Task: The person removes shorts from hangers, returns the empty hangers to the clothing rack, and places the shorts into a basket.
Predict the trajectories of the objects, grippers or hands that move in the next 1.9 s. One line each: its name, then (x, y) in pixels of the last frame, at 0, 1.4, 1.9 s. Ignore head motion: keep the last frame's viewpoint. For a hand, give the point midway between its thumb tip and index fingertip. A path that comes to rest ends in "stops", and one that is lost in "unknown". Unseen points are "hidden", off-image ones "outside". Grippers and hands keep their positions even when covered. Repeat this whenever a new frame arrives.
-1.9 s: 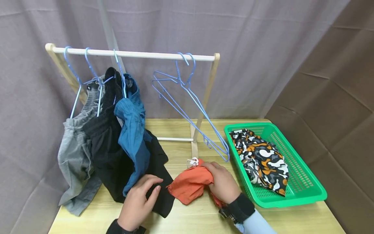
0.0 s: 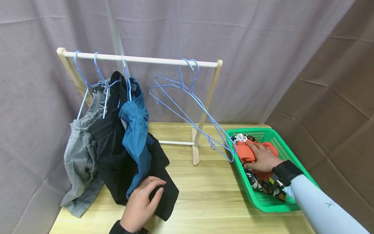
orange shorts: (251, 155) (252, 157) (270, 159)

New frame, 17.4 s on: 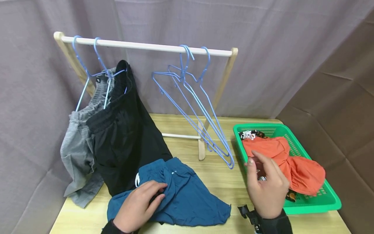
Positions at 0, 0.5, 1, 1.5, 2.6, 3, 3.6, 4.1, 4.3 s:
teal shorts: (173, 194) (173, 194) (173, 194) (178, 195) (177, 200) (176, 200) (180, 196) (198, 192) (202, 194)
right hand: (255, 155) (227, 183) (218, 202) (223, 201) (187, 204) (185, 207) (192, 197) (210, 188) (216, 190)

